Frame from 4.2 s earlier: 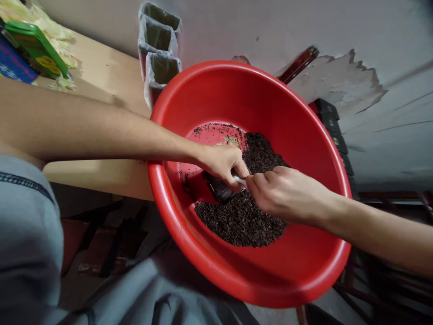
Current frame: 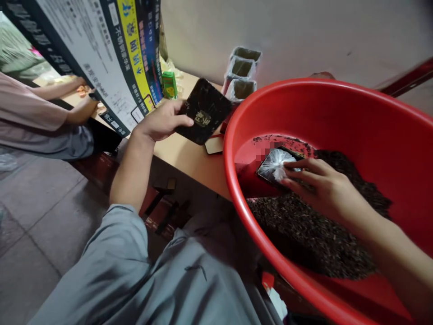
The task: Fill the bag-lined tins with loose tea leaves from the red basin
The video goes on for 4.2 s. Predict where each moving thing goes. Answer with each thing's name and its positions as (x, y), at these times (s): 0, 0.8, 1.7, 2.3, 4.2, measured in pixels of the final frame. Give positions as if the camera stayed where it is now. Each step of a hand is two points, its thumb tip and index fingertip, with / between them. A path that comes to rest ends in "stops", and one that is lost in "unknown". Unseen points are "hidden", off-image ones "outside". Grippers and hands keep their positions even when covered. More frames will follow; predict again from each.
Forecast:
red tea tin: (264, 172) (261, 180) (279, 178) (287, 178) hidden
black square tin lid: (204, 112) (282, 164) (286, 167) (285, 165) hidden
left hand: (196, 124)/(199, 117) (282, 164)/(280, 148) (282, 184)/(298, 152) (271, 188)/(301, 151) outside
right hand: (284, 180)/(278, 178) (294, 178)/(289, 177) (291, 167)/(296, 145) (284, 181)/(303, 142) unknown

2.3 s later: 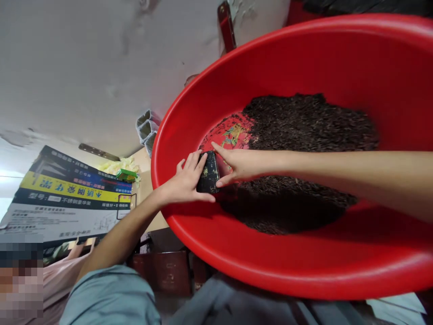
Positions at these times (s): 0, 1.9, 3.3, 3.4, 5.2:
red tea tin: (218, 179) hidden outside outside hidden
black square tin lid: (208, 172) hidden outside outside hidden
left hand: (215, 198)/(210, 152) (274, 121)/(300, 61) (218, 153)/(220, 139) (218, 154)/(222, 142) (218, 163)/(222, 149)

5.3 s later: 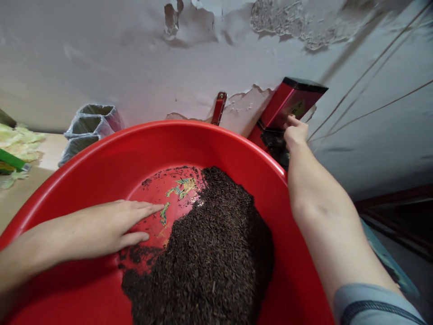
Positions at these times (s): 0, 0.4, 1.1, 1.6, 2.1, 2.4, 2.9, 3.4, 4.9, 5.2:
black square tin lid: (306, 84) (309, 86) (301, 93) stops
red tin with folded bag liner: (78, 148) (78, 148) (78, 148) (70, 168) outside hidden (158, 194) (149, 212) (151, 235) (151, 235)
right hand: (286, 127)/(285, 116) (293, 125)/(294, 116) (160, 184)/(148, 174) (53, 154)/(61, 153) unknown

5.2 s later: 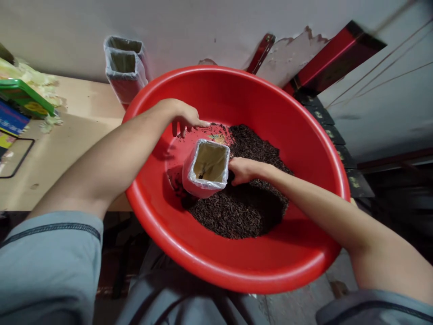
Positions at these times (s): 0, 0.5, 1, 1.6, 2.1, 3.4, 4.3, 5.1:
handful of tea leaves: hidden (247, 152) (205, 168) (206, 168) (207, 169) hidden hidden hidden
handful of tea leaves: hidden hidden hidden hidden hidden hidden (259, 182) (209, 161)
left hand: (215, 132)/(198, 131) (218, 143)/(212, 144) (213, 145)/(207, 148) (218, 146)/(208, 147) (212, 149)/(208, 148) (210, 145)/(207, 146) (212, 150)/(209, 146) (207, 149)/(211, 148)
right hand: (233, 184)/(220, 175) (245, 163)/(230, 155) (207, 177)/(194, 167) (205, 175)/(196, 167) (201, 174)/(194, 179) (268, 208)/(251, 187) (262, 193)/(239, 176) (216, 171)/(197, 154)

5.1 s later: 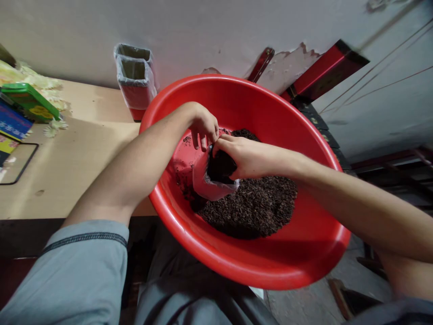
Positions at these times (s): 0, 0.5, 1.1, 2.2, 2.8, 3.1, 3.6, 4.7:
handful of tea leaves: hidden hidden hidden hidden hidden (256, 193) (255, 163) (229, 160)
right hand: (230, 173)/(211, 157) (231, 159)/(215, 149) (268, 232)/(243, 195) (264, 220)/(243, 194) (259, 213)/(244, 195) (259, 204)/(247, 184) (249, 181)/(234, 157) (225, 167)/(220, 154)

